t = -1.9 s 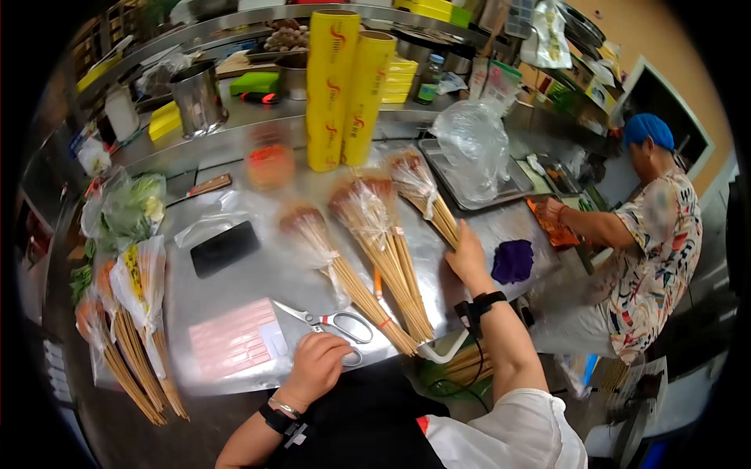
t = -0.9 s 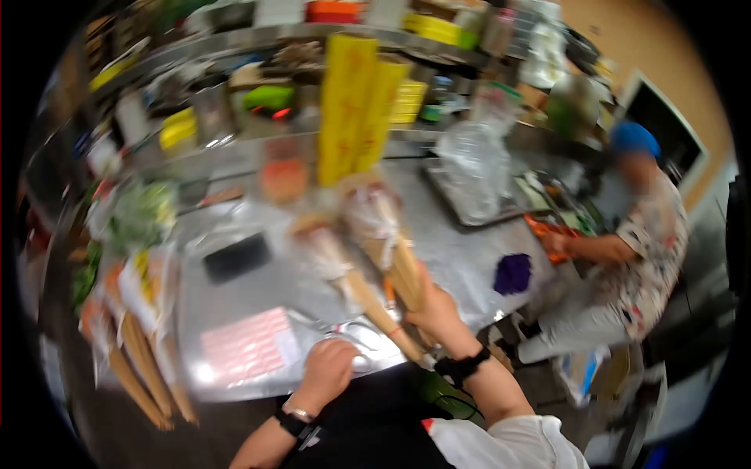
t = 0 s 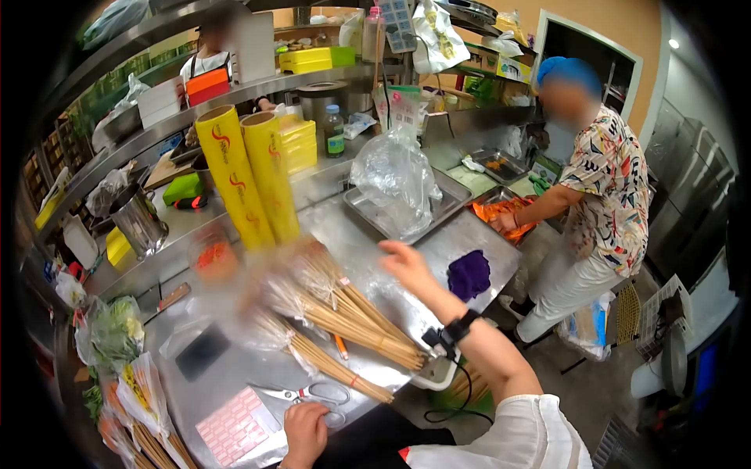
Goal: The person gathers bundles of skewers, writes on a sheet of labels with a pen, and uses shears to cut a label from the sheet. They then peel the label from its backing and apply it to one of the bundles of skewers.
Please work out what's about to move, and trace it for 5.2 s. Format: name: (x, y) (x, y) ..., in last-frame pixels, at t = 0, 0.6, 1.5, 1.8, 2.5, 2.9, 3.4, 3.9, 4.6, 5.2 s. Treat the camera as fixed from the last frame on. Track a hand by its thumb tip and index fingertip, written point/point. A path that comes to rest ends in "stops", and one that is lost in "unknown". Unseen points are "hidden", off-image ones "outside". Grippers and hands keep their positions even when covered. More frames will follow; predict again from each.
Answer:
large clear plastic bag: (395, 182) (396, 170) (363, 247) (370, 228) (406, 245) (400, 249) (430, 246) (426, 168) (412, 189) (412, 189)
left hand: (321, 417)/(325, 412) (322, 415)/(326, 405) (320, 238)/(311, 204) (295, 216)/(287, 186) (351, 251)/(352, 253) (351, 252)/(359, 257) (420, 293)/(413, 280) (304, 400)/(299, 381) (303, 441)/(302, 435) unknown
right hand: (380, 264)/(379, 246) (416, 141)/(413, 133) (436, 265)/(439, 244) (483, 216)/(479, 194) (498, 234)/(491, 211) (482, 247)/(475, 223) (425, 274)/(424, 259) (414, 207)/(405, 182) (293, 427)/(252, 441) unknown

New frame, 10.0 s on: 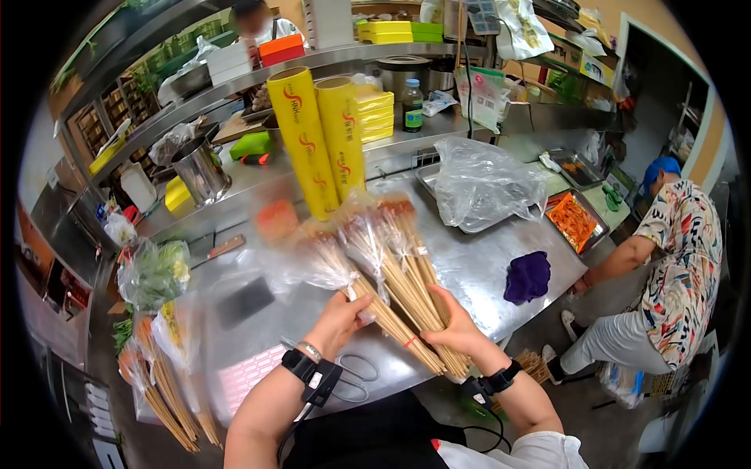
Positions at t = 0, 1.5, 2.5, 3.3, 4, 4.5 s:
plastic-wrapped skewer bundle with red band: (365, 294) (398, 271) stops
plastic-wrapped skewer bundle: (398, 281) (424, 255) stops
plastic-wrapped skewer bundle: (419, 267) (445, 239) stops
sheet of red-bordered labels: (252, 379) (259, 378) (280, 379) (304, 386) (307, 391) (307, 391)
orange pen: (376, 320) (376, 320) (374, 314) (364, 365) (351, 367) (344, 367)
silver kitchen shears: (334, 368) (359, 342) (368, 328) stops
left hand: (371, 293)/(370, 288) (269, 406)/(259, 387) (293, 406)/(281, 387) (313, 405)/(306, 390) (318, 394)/(318, 380) (317, 393)/(321, 377)
right hand: (424, 334)/(430, 286) (373, 361)/(365, 348) (370, 312)/(369, 309) (352, 356)/(349, 348) (337, 367)/(339, 360) (330, 367)/(331, 362)

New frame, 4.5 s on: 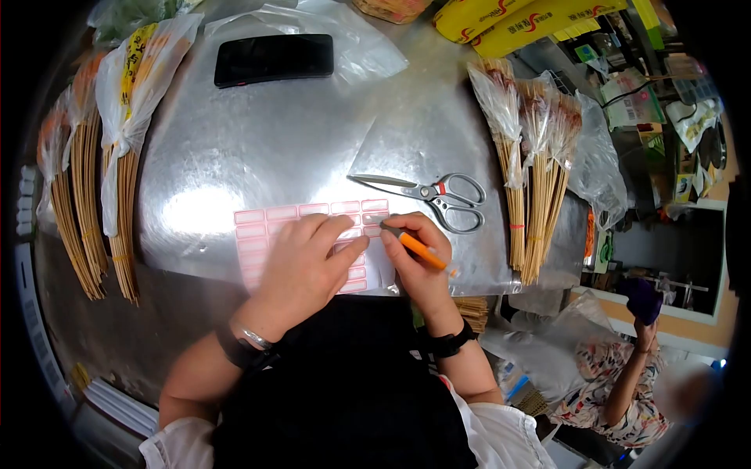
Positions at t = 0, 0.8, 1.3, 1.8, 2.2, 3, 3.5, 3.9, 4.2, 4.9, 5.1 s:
orange pen: (418, 249) (417, 255) (414, 256) (417, 256) (415, 255) (417, 258) (420, 256) (419, 256) (431, 256) (421, 256) (420, 256)
right hand: (387, 233)/(393, 228) (376, 242)/(386, 241) (374, 243)/(384, 242) (376, 242)/(385, 241) (377, 242)/(387, 241) (376, 244)/(386, 243) (379, 242)/(388, 241) (377, 242)/(387, 241) (386, 240)/(396, 240) (379, 241)/(389, 239) (379, 240)/(389, 239)

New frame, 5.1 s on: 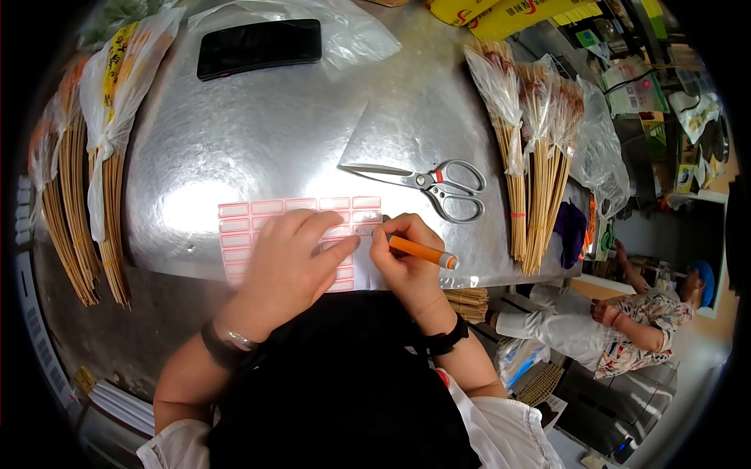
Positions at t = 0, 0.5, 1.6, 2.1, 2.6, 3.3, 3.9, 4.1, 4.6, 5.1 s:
orange pen: (415, 250) (417, 248) (426, 255) stops
right hand: (372, 233)/(382, 232) (373, 233)/(384, 231) (383, 237)/(392, 236) stops

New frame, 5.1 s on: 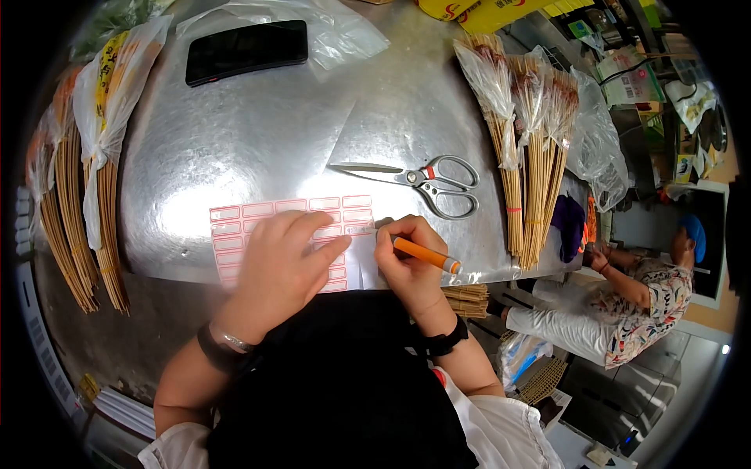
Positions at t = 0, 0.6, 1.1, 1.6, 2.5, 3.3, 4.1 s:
sheet of red-bordered labels: (295, 245) (294, 246) (295, 245) (294, 245) (302, 250) (303, 252) (298, 278)
orange pen: (419, 252) (421, 253) (418, 251) (420, 250) (447, 248) (483, 159) (483, 159)
silver kitchen shears: (414, 177) (414, 177) (414, 177) (414, 177) (414, 177) (414, 180) (451, 317)
left hand: (319, 263)/(348, 240) (319, 263)/(348, 241) (317, 264)/(347, 240) (317, 263)/(347, 241) (323, 263)/(344, 242) (316, 249)/(303, 202) (284, 248)/(297, 226)
right hand: (376, 234)/(387, 235) (379, 234)/(389, 235) (377, 232)/(386, 233) (379, 232)/(389, 233) (449, 219)/(455, 201) (443, 209)/(444, 177) (440, 365)/(434, 321)

